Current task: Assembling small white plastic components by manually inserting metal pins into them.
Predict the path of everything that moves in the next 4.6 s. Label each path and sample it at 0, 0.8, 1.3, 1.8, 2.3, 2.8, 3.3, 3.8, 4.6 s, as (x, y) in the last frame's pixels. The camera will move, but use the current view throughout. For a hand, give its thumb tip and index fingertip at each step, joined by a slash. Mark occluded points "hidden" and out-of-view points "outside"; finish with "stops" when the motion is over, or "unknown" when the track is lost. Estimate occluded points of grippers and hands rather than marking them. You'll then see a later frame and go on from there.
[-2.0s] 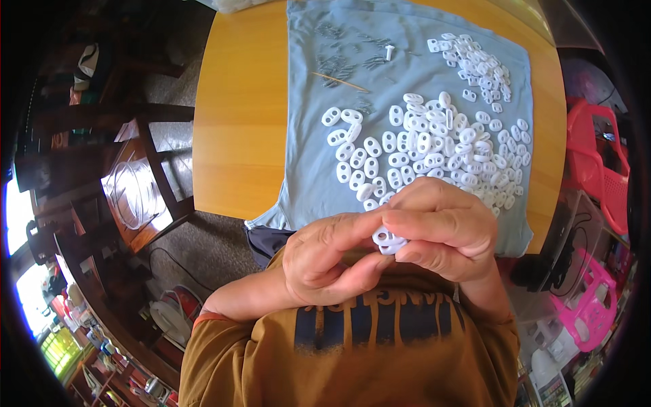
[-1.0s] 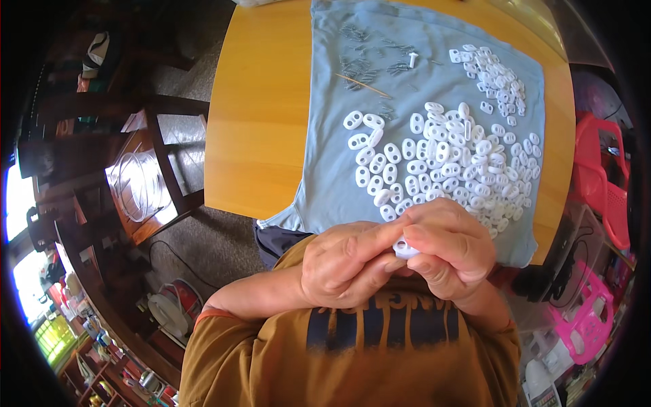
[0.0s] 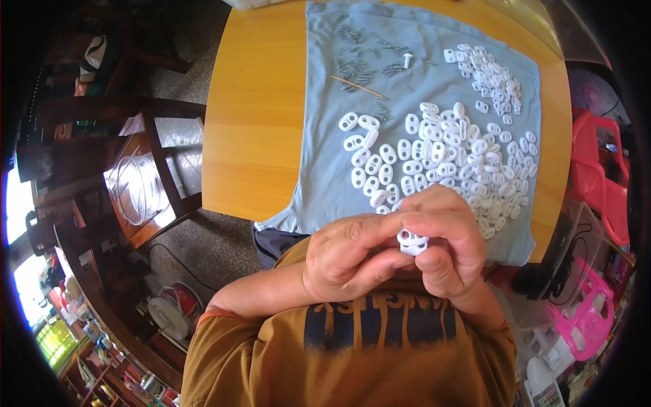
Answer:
white plastic cord lock: (412, 241) (406, 245) (409, 239) (392, 189) hidden hidden hidden hidden hidden
left hand: (406, 257)/(410, 213) (399, 256)/(409, 222) (401, 249)/(411, 217) (378, 191)/(392, 169) (300, 14)/outside (379, 140)/(396, 126) (437, 159)/(463, 148) (438, 177)/(459, 162) (432, 212)/(459, 200)
right hand: (414, 260)/(406, 219) (409, 261)/(406, 234) (411, 252)/(409, 225) (419, 235)/(429, 193) (550, 364)/(540, 404) (557, 266)/(573, 258) (533, 326)/(525, 341) (565, 351)/(525, 336) (497, 360)/(468, 362)

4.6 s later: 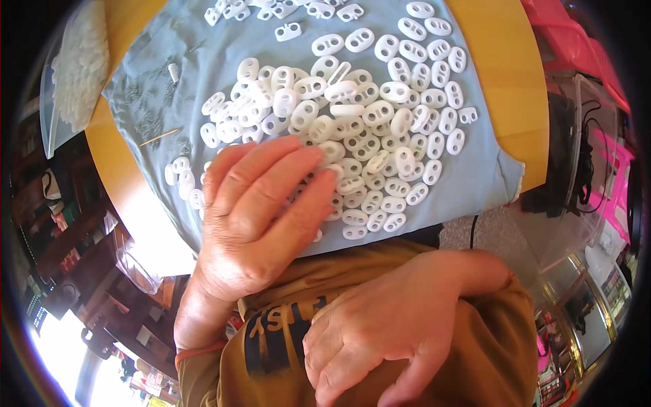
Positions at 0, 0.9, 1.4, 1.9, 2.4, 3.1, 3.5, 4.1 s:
small white plastic insert: (350, 12) (350, 12) (364, 13) (219, 123) (153, 219) (162, 207) (158, 229) (190, 242)
small metal spring: hidden hidden hidden hidden hidden (199, 46) (168, 193) (199, 248)
left hand: (305, 209)/(325, 180) (305, 65)/(330, 37) (341, 16)/(343, 3) (327, 53)/(329, 26) (159, 225)/(147, 217) (167, 213)/(155, 205) (159, 241)/(150, 217) (190, 254)/(184, 231)
right hand: outside (419, 396)/(355, 400) (395, 383)/(330, 380) (381, 361)/(322, 346) (198, 59)/(193, 49) (210, 41)/(220, 30) (173, 185)/(158, 163) (206, 246)/(187, 218)

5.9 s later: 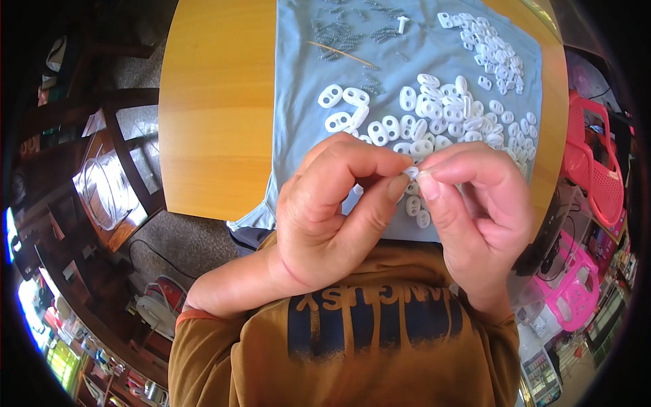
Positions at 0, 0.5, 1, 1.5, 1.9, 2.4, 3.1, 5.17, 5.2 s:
small white plastic insert: (411, 172) (392, 163) (400, 170) (375, 163) (366, 163) (360, 148) (406, 170) (431, 207) (429, 207)
small metal spring: (420, 174) (409, 172) (399, 171) (390, 171) (382, 169) (377, 157) (422, 172) hidden hidden
white oval plastic housing: (428, 80) (428, 80) (428, 80) (428, 80) (426, 79) (439, 78) (447, 160) (437, 197) (436, 197)
left hand: (396, 186)/(398, 167) (380, 174)/(379, 152) (389, 185)/(388, 168) (366, 173)/(365, 152) (354, 170)/(355, 151) (345, 163)/(350, 118) (396, 175)/(400, 149) (408, 221)/(425, 173) (408, 220)/(424, 175)
right hand: (429, 181)/(442, 169) (423, 186)/(427, 156) (409, 179)/(414, 177) (457, 163)/(459, 128) (438, 86)/(440, 87) (441, 85)/(445, 78) (472, 164)/(443, 142) (432, 216)/(440, 169) (432, 218)/(439, 170)

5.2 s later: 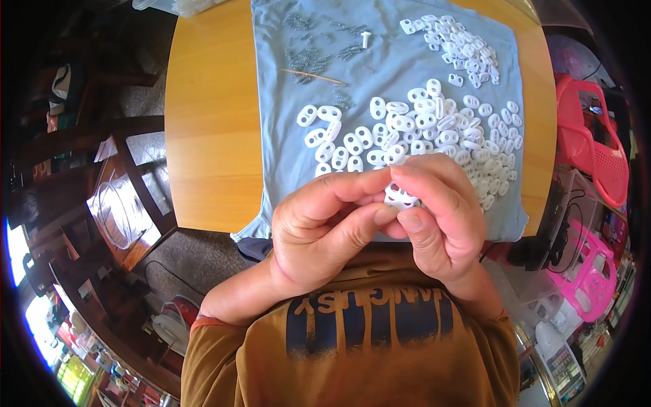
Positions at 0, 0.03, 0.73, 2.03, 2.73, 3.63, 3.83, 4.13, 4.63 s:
small white plastic insert: (456, 79) (456, 79) (456, 79) (456, 79) (456, 79) (456, 79) (456, 79) (456, 79) (482, 83)
small metal spring: hidden hidden hidden hidden hidden hidden (401, 145) (439, 162) (493, 172)
left hand: (380, 218)/(389, 172) (381, 218)/(389, 175) (390, 215)/(400, 178) (330, 54)/(334, 37) (333, 57)/(325, 52) (341, 77)/(333, 42) (391, 133)/(381, 88) (432, 163)/(423, 121) (456, 91)/(458, 83)
right hand: (400, 211)/(396, 166) (400, 213)/(395, 167) (413, 210)/(411, 168) (372, 259)/(366, 241) (380, 252)/(371, 236) (422, 187)/(422, 153) (426, 178)/(437, 133) (440, 183)/(454, 163) (496, 177)/(499, 168)

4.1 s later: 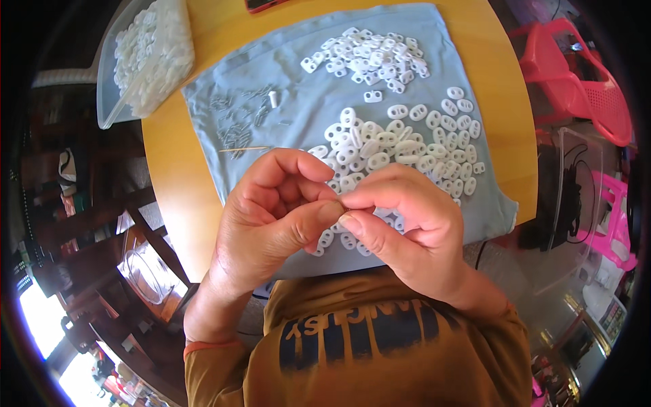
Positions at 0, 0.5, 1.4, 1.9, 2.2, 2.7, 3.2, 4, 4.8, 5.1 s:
small white plastic insert: (373, 97) (379, 96) (394, 175) (368, 194) (362, 194) (375, 197) (357, 198) (299, 208) (307, 211) (314, 214)
small metal spring: (342, 203) (411, 191) (414, 183) (382, 197) (374, 195) (372, 197) (370, 200) (313, 206) (318, 210) (324, 215)
white oval plastic housing: (418, 112) (418, 112) (418, 112) (418, 112) (418, 112) (418, 112) (418, 112) (418, 112) (400, 158) (358, 206)
left hand: (331, 209)/(322, 168) (371, 111)/(370, 102) (380, 188)/(391, 148) (356, 206)/(364, 174) (349, 208)/(357, 175) (356, 210)/(364, 187) (349, 210)/(350, 186) (295, 216)/(293, 194) (296, 220)/(298, 196) (300, 228)/(304, 199)
right hand: (351, 222)/(353, 202) (418, 196)/(420, 185) (428, 188)/(416, 176) (396, 198)/(385, 187) (384, 199)/(378, 187) (381, 204)/(383, 195) (373, 211)/(368, 197) (381, 174)/(387, 150) (394, 173)/(404, 154) (368, 216)/(359, 193)

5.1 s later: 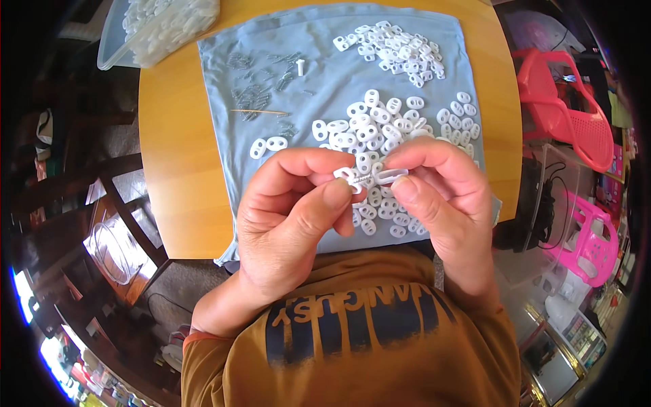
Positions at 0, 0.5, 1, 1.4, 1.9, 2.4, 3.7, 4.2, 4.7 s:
small white plastic insert: (348, 178) (352, 185) (358, 182) (362, 184) (363, 182) (370, 189) (362, 210) hidden hidden
small metal spring: (362, 179) (364, 184) (373, 181) (376, 183) hidden hidden hidden hidden hidden
white oval plastic housing: (391, 176) (383, 179) (392, 173) (388, 176) (374, 179) (376, 176) (364, 202) hidden hidden
left hand: (336, 190)/(341, 161) (343, 196)/(348, 168) (349, 189)/(350, 163) (352, 191)/(357, 168) (356, 197)/(358, 170) (359, 208)/(362, 152) (346, 220)/(352, 183) (121, 8)/(105, 7) (262, 152)/(265, 132)
right hand: (400, 186)/(392, 163) (397, 184)/(383, 163) (411, 173)/(393, 142) (406, 177)/(390, 155) (388, 182)/(377, 159) (374, 203)/(372, 143) (367, 221)/(365, 177) (423, 204)/(431, 171) (405, 221)/(402, 208)

